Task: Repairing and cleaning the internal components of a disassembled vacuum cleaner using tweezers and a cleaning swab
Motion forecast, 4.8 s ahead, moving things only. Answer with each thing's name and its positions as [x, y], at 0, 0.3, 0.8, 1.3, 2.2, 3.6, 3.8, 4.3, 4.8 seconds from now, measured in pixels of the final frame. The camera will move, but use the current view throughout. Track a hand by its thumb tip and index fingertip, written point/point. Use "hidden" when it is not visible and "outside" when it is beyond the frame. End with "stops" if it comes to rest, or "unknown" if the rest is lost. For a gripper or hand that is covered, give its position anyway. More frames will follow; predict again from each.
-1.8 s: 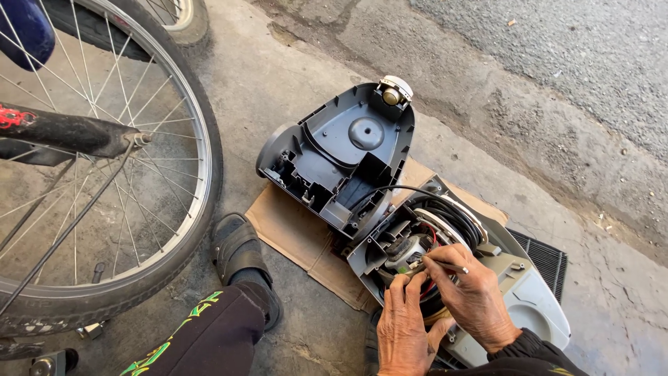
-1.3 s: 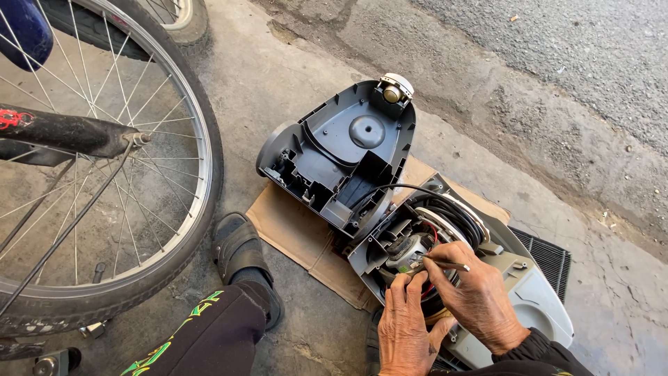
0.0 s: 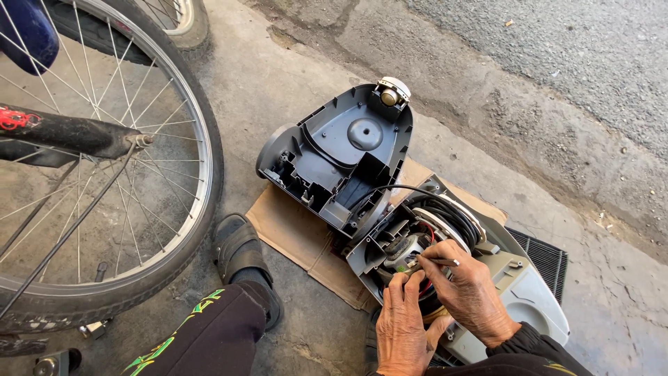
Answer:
metal tweezers: [436, 262] [434, 263] [460, 255] [460, 262] [523, 290] [598, 367] outside [560, 342] [550, 342]
white cleaning swab: hidden hidden hidden hidden [500, 271] [525, 319] [523, 307] [505, 321] [498, 316]
left hand: [451, 314]/[421, 272] [449, 315]/[420, 273] [452, 317]/[421, 271] [451, 314]/[421, 271] [448, 305]/[423, 265] [531, 329]/[548, 330] [518, 314]/[517, 296] [488, 302]/[489, 300] [492, 305]/[485, 289]
right hand: [421, 260]/[422, 263] [420, 263]/[422, 265] [438, 252]/[440, 258] [440, 263]/[442, 261] [531, 282]/[534, 294] [634, 372]/[613, 370] [645, 370]/[615, 366] [533, 320]/[522, 330] [526, 308]/[516, 324]

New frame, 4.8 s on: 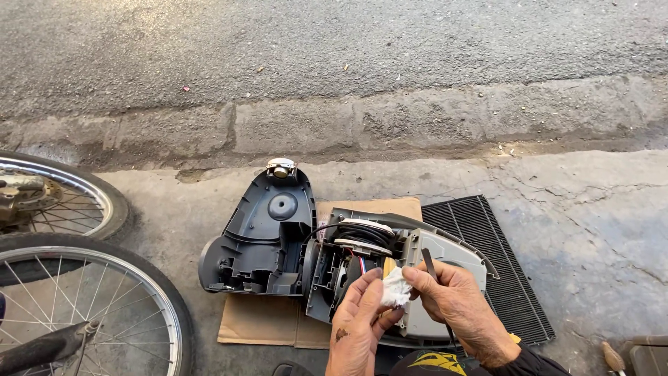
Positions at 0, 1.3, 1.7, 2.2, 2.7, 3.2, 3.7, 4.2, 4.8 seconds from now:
metal tweezers: [436, 284] [442, 289] [439, 293] [437, 288] [439, 292] [414, 286] [415, 307] [427, 289] [473, 266]
white cleaning swab: [395, 289] [391, 289] [386, 288] [394, 281] [382, 294] [388, 295] [391, 292] [389, 289] [366, 288]
left hand: [380, 285]/[383, 274] [357, 289]/[371, 279] [366, 289]/[366, 280] [382, 302]/[372, 272] [373, 296]/[375, 283] [373, 303]/[380, 292] [365, 290]/[376, 276] [392, 305]/[385, 281] [367, 296]/[372, 284]
right hand: [407, 271]/[410, 287] [414, 266]/[422, 285] [414, 275]/[409, 287] [406, 293]/[414, 303] [409, 270]/[396, 283] [388, 295]/[385, 290] [399, 307]/[389, 288] [397, 287]/[400, 291] [477, 242]/[449, 260]

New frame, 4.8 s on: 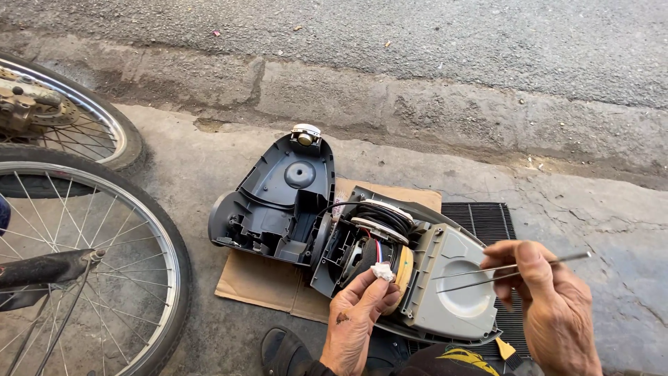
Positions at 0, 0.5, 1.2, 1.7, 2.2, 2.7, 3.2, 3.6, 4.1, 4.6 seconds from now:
metal tweezers: [509, 272] [465, 280] [462, 286] [462, 293] [467, 303] [472, 310] [456, 309] [438, 290] [433, 250] [374, 243]
white cleaning swab: [383, 272] [386, 271] [384, 273] [391, 280] [407, 295] [407, 294] [398, 298] [385, 291] [372, 253] [346, 253]
left hand: [384, 279]/[389, 269] [389, 280]/[387, 263] [386, 282]/[386, 265] [391, 286]/[395, 270] [403, 295]/[414, 294] [403, 295]/[410, 289] [396, 297]/[406, 294] [386, 293]/[394, 287] [370, 284]/[346, 267] [402, 294]/[368, 272]
right hand: [520, 248]/[482, 260] [453, 294]/[452, 279] [445, 294]/[446, 284] [448, 297]/[448, 286] [448, 312]/[449, 298] [444, 313]/[447, 301] [433, 316]/[427, 304] [419, 298]/[408, 287] [405, 254]/[404, 248] [360, 253]/[355, 247]

